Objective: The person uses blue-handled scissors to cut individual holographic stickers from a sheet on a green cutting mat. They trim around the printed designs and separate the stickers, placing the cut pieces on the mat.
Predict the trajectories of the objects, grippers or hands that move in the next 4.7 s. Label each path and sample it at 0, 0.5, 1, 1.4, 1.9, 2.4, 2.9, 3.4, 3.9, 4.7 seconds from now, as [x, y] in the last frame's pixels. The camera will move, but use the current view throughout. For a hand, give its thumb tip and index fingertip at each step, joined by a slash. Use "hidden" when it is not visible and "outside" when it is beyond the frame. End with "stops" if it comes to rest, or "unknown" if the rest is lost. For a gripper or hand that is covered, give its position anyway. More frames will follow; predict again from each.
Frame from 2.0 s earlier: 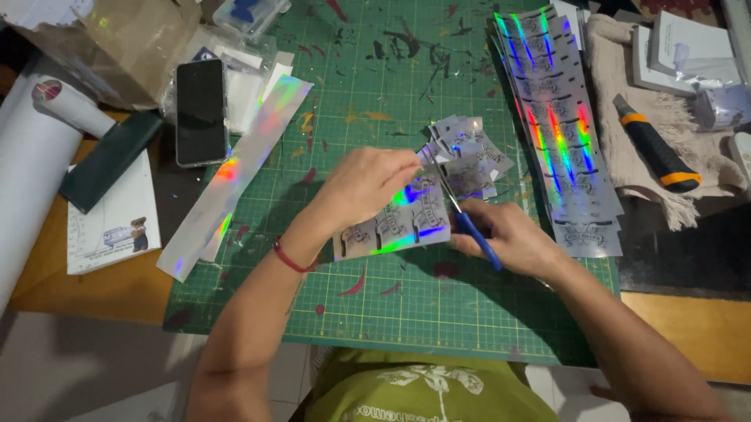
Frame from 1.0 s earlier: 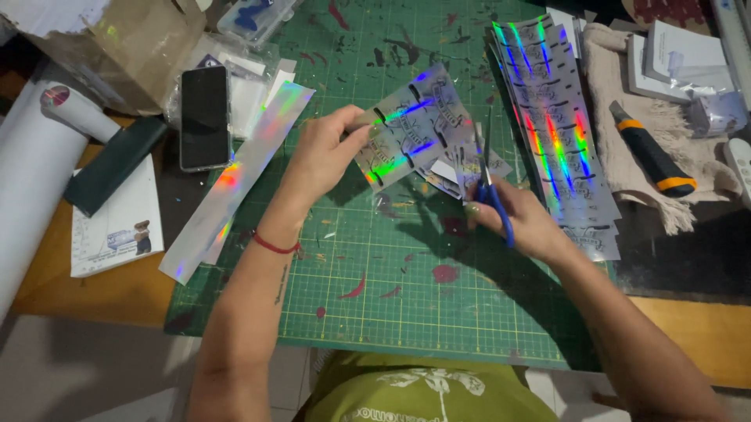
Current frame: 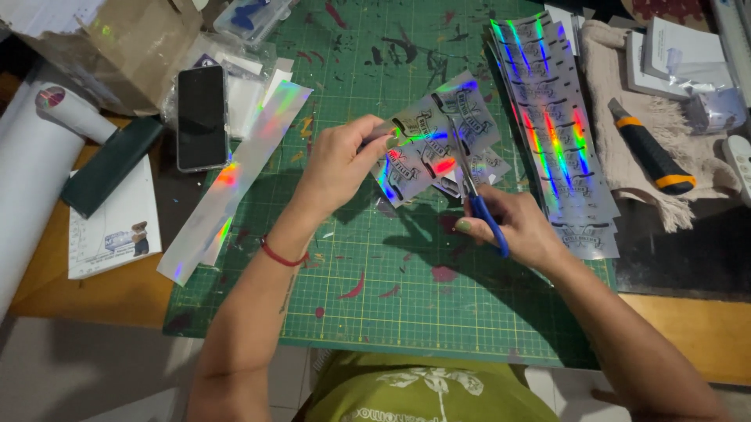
blue-handled scissors: [473, 193] [474, 198] [472, 201] [474, 201] [477, 199] [478, 198] [468, 211] [468, 211] [465, 206] [471, 198]
holographic sticker sheet: [432, 141] [420, 142] [415, 146] [427, 186] [429, 183] [429, 185] [426, 209] [426, 212] [416, 216] [411, 125]
cut holographic sticker: hidden hidden hidden [479, 160] [484, 150] [482, 151] [481, 178] [482, 178] [478, 185] hidden
left hand: [388, 141]/[389, 142] [380, 142]/[384, 143] [384, 143]/[396, 150] [407, 170]/[411, 179] [407, 162]/[412, 176] [414, 165]/[407, 187] [419, 172]/[422, 183] [425, 171]/[429, 186] [420, 175]/[423, 189] [373, 124]/[376, 127]
right hand: [459, 224]/[467, 225] [464, 230]/[474, 231] [464, 233]/[472, 232] [458, 230]/[466, 233] [459, 222]/[465, 227] [462, 222]/[468, 227] [447, 234]/[459, 236] [448, 233]/[460, 241] [454, 231]/[474, 246] [460, 219]/[460, 225]

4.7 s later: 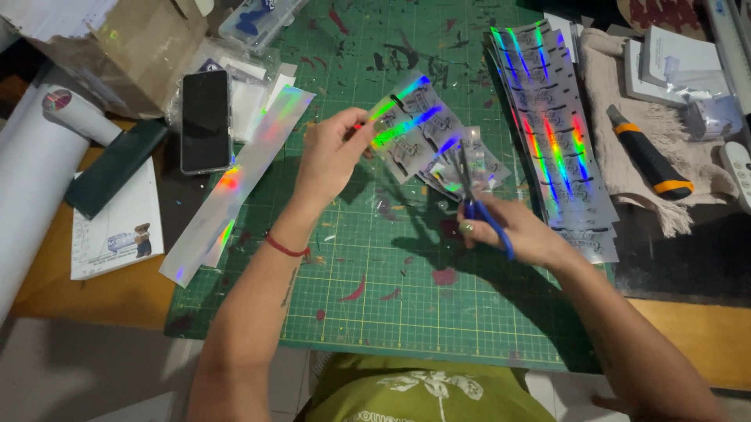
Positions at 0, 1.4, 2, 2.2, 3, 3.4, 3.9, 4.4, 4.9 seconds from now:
holographic sticker sheet: [413, 129] [436, 144] [433, 148] [432, 148] [441, 187] [439, 185] [434, 185] [425, 207] [431, 202]
cut holographic sticker: hidden hidden hidden hidden [478, 160] [474, 158] [470, 157] [466, 182] hidden
left hand: [375, 128]/[378, 130] [398, 142]/[405, 142] [394, 140]/[398, 137] [392, 140]/[398, 137] [418, 163]/[424, 168] [421, 162]/[427, 170] [418, 156]/[429, 164] [415, 170]/[417, 187] [424, 175]/[431, 184]
right hand: [460, 222]/[461, 228] [461, 238]/[468, 236] [460, 241]/[470, 239] [459, 241]/[471, 239] [459, 238]/[466, 235] [457, 235]/[466, 235] [459, 237]/[465, 237] [452, 243]/[458, 240] [454, 229]/[461, 233]

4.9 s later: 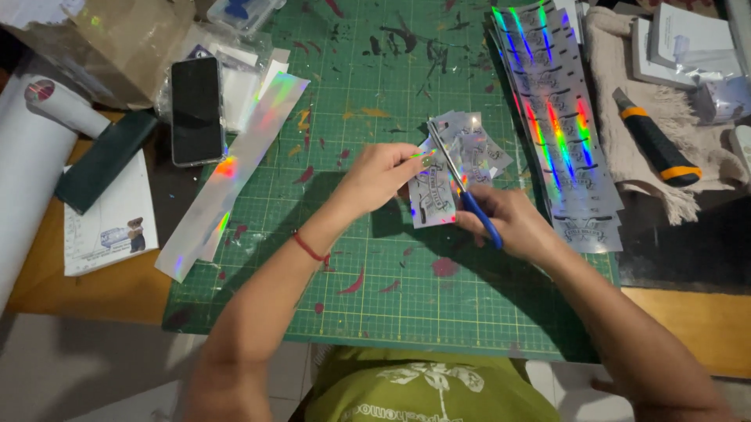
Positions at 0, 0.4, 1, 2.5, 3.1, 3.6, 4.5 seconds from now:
blue-handled scissors: [462, 190] [464, 197] [468, 198] [453, 209] stops
holographic sticker sheet: [431, 192] [430, 201] [432, 204] [391, 133] [408, 134] [428, 139] [420, 144]
left hand: [423, 164]/[431, 173] [425, 171]/[431, 177] [425, 175]/[429, 184] [404, 153]/[398, 182] [406, 152]/[406, 175] [423, 162]/[419, 170] [419, 165]/[415, 177]
right hand: [454, 220]/[461, 224] [453, 226]/[460, 226] [457, 224]/[464, 227] [429, 251]/[441, 222] [431, 246]/[435, 226] stops

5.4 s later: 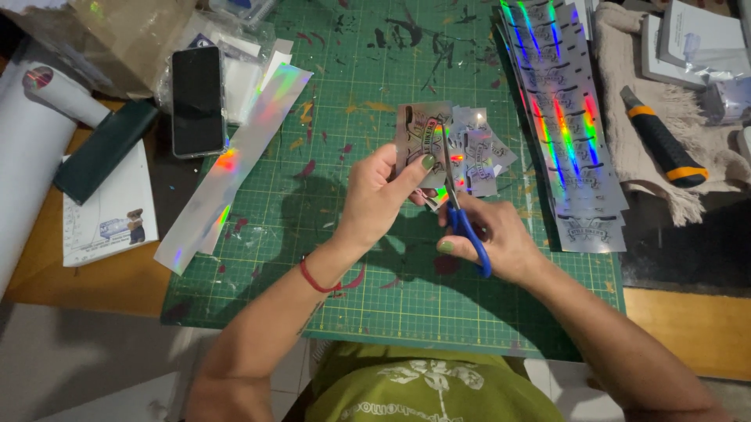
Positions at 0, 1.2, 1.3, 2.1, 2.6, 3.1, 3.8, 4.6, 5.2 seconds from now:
holographic sticker sheet: [425, 138] [432, 143] [431, 142] [456, 136] [467, 141] [467, 141] [464, 157] [469, 164] [465, 167]
left hand: [427, 159]/[422, 174] [431, 163]/[424, 175] [431, 164]/[424, 176] [424, 158]/[427, 178] [430, 167]/[427, 191] [430, 168]/[430, 187] stops

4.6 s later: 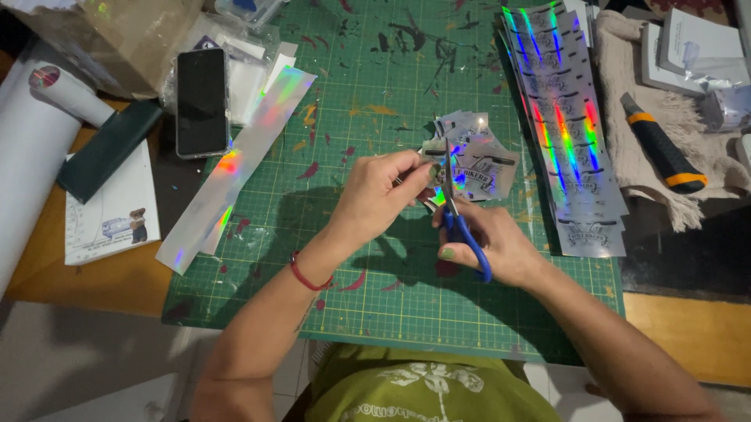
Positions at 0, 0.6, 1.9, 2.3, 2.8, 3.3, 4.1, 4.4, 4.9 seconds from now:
blue-handled scissors: [452, 209] [451, 207] [463, 207] [463, 203] [461, 209] [466, 208] stops
holographic sticker sheet: [472, 168] [468, 170] [446, 152] [446, 152] [434, 161] [441, 183] [457, 190] [465, 189] [464, 188]
left hand: [429, 170]/[427, 187] [429, 168]/[427, 187] [448, 190]/[438, 219] [449, 192]/[442, 216] [425, 182]/[418, 196] [437, 186]/[429, 206] [443, 194]/[430, 218] [464, 193]/[451, 225] [465, 197]/[448, 228]
right hand: [436, 253]/[439, 236] [437, 249]/[443, 237] [444, 248]/[448, 233] [443, 245]/[447, 231] [448, 248]/[457, 238] [452, 253]/[450, 235] [459, 253]/[445, 237] [455, 252]/[445, 237] [448, 251]/[449, 241]

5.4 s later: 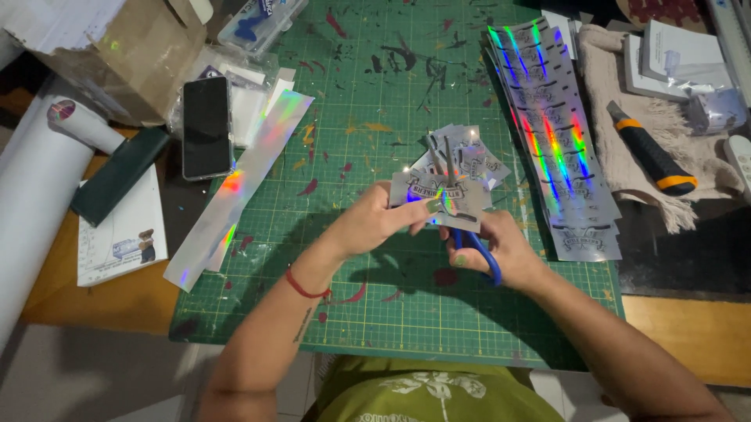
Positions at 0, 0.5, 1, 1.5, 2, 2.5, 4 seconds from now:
holographic sticker sheet: [437, 199] [432, 193] [423, 184] [432, 194] [436, 197] [440, 201] [425, 194]
left hand: [431, 211]/[411, 236] [418, 203]/[408, 219] [423, 188]/[407, 217] [442, 186]/[423, 213] [438, 194]/[438, 208] [446, 190]/[444, 213] [422, 189]/[426, 214]
right hand: [446, 258]/[450, 247] [442, 254]/[447, 239] [441, 254]/[444, 238] [434, 265]/[438, 242] [429, 261]/[440, 244] [427, 257]/[440, 248] [437, 255]/[442, 242]

